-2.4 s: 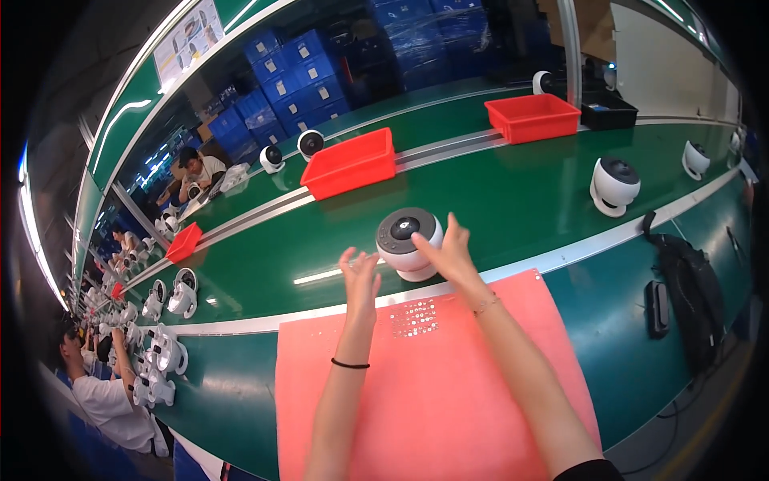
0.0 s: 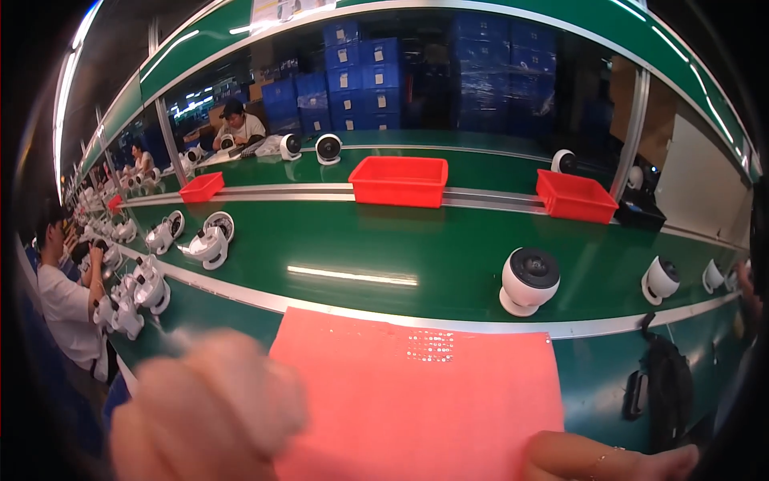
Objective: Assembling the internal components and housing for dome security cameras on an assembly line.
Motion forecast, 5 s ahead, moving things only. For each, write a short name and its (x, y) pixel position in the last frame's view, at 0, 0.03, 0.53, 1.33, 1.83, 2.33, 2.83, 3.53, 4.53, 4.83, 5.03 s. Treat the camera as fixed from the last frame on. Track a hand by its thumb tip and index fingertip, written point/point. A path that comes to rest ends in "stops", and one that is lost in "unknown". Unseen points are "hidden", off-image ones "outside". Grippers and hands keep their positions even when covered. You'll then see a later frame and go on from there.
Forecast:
white dome camera with black face: (210, 240) (210, 240) (210, 240) (210, 240) (210, 240) (210, 240) (210, 240) (210, 240) (252, 321) (264, 360) (267, 386)

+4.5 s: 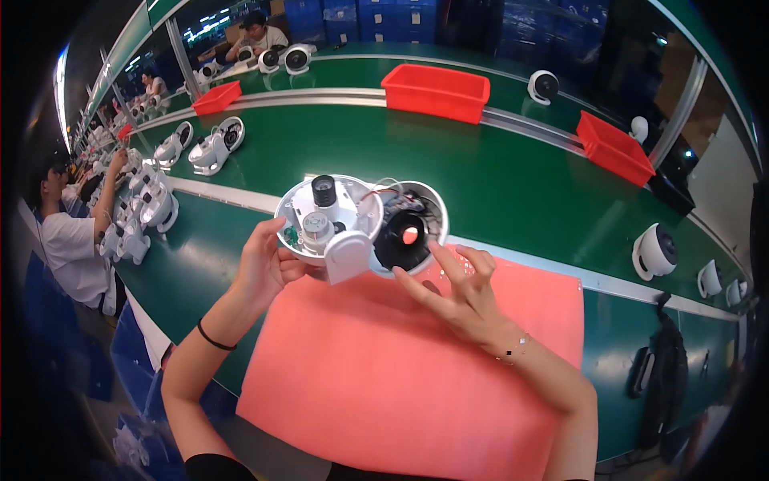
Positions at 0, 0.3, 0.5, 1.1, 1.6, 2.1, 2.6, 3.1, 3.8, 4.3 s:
white dome camera with black face: (353, 226) (393, 268) (411, 301) (416, 394) (424, 380) (423, 382) (422, 386) (418, 388) (420, 382) (403, 284)
left hand: (276, 215)/(306, 225) (301, 225)/(336, 238) (326, 229)/(355, 239) (455, 339)/(451, 353) (406, 441)/(371, 421) (395, 424)/(357, 413) (389, 423)/(359, 411) (396, 425)/(359, 410) (405, 424)/(399, 363) (367, 321)/(379, 249)
right hand: (435, 281)/(409, 275) (476, 313)/(470, 325) (506, 351)/(500, 354) (458, 435)/(460, 388) (460, 405)/(462, 371) (454, 360)/(480, 360) (445, 395)/(462, 363) (435, 438)/(402, 410) (443, 407)/(442, 349) (418, 345)/(448, 231)

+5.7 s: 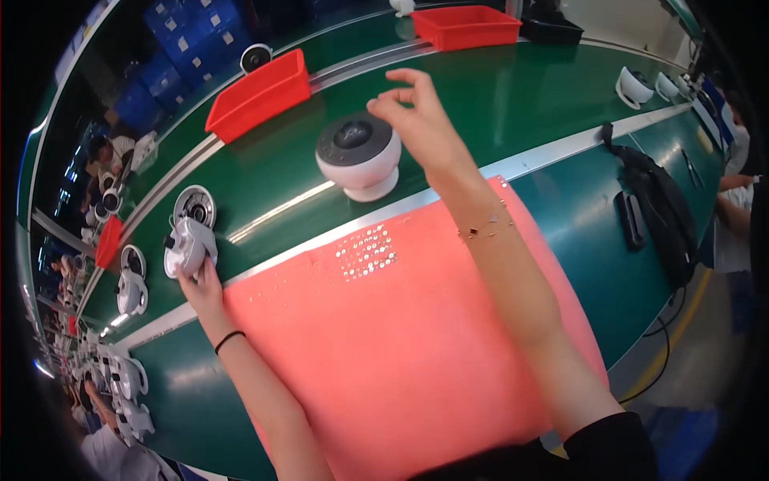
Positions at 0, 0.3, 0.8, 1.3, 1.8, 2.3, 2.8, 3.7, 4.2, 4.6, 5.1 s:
white dome camera with black face: (190, 237) (200, 232) (254, 201) (342, 414) (383, 438) (381, 440) (378, 437) (367, 437) (341, 446) (325, 450) (320, 446)
left hand: (177, 265)/(184, 259) (177, 260)/(185, 255) (166, 229)/(197, 208) (326, 346)/(346, 336) (329, 371)/(330, 372) outside/(344, 479) (369, 470)/(334, 470) (357, 463)/(331, 471) (341, 471)/(315, 471) (332, 474)/(304, 473) (322, 475)/(304, 415)
right hand: (369, 111)/(391, 83) (323, 164)/(332, 108) (356, 203)/(329, 215) (473, 403)/(437, 369) (438, 437)/(429, 404) (426, 454)/(426, 424) (405, 413)/(441, 389) (390, 404)/(424, 385) (364, 474)/(324, 452) (349, 480)/(295, 459) (334, 463)/(325, 399)

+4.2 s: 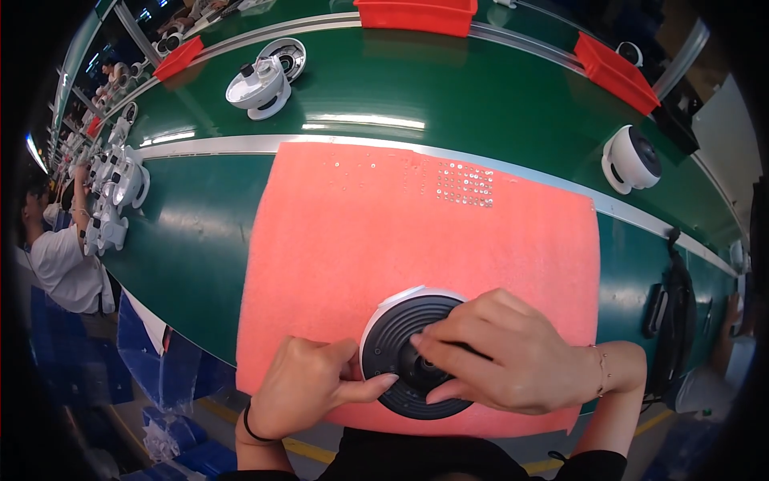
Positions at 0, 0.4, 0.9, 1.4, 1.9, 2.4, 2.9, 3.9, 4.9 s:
white dome camera with black face: (423, 352) (403, 352) (391, 346) (302, 232) (361, 92) (529, 110) (575, 127) stops
white dome camera with black face: (264, 79) (264, 79) (264, 79) (264, 79) (264, 79) (325, 71) (352, 69) (436, 362) (419, 363)
left hand: (386, 383)/(347, 375) (372, 384)/(332, 373) (369, 382)/(368, 305) (301, 283)/(302, 184) (269, 107)/(319, 80) (316, 85)/(313, 93) (297, 71)/(307, 76) (490, 300)/(475, 299) (387, 412)/(333, 387)
right hand: (448, 390)/(427, 351) (432, 394)/(394, 350) (418, 369)/(422, 296) (337, 287)/(374, 155) (351, 182)/(409, 79) (530, 109)/(527, 120) (467, 129)/(477, 62) (492, 417)/(492, 348) (453, 335)/(489, 331)

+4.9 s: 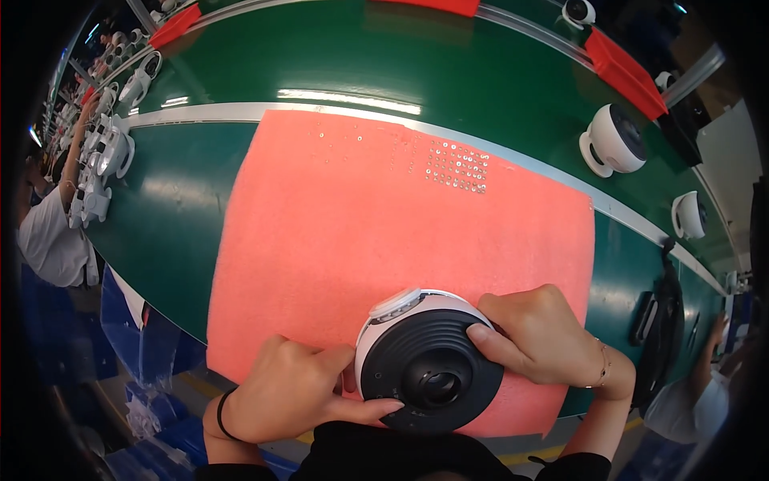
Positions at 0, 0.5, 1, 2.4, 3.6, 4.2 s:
white dome camera with black face: (429, 362) (418, 356) (413, 353) (382, 110) (577, 86) (577, 86)
left hand: (392, 410)/(335, 382) (382, 400)/(329, 376) (377, 397)/(325, 377) (295, 131)/(341, 93) (329, 27)/(327, 24) (284, 12)/(286, 5)
right hand: (466, 334)/(499, 330) (455, 332)/(487, 318) (438, 423)/(401, 402) (406, 216)/(470, 75) (576, 89)/(584, 96) (677, 136)/(669, 122)

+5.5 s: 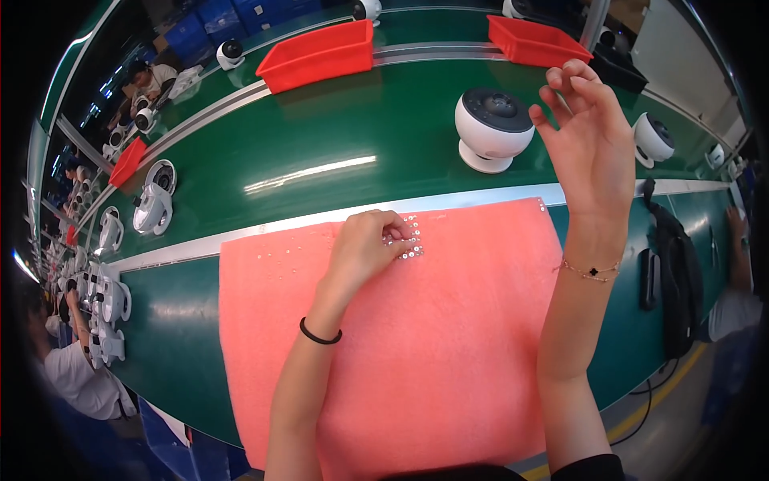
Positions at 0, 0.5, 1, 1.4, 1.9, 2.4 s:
left hand: (406, 245)/(402, 235) (408, 244)/(402, 236) (386, 271)/(405, 250) (388, 271)/(412, 250) (395, 259)/(403, 254) (382, 291)/(403, 263)
right hand: (583, 83)/(569, 70) (575, 83)/(560, 71) (598, 83)/(578, 70) (599, 84)/(577, 71) (595, 84)/(574, 70) (603, 85)/(584, 70)

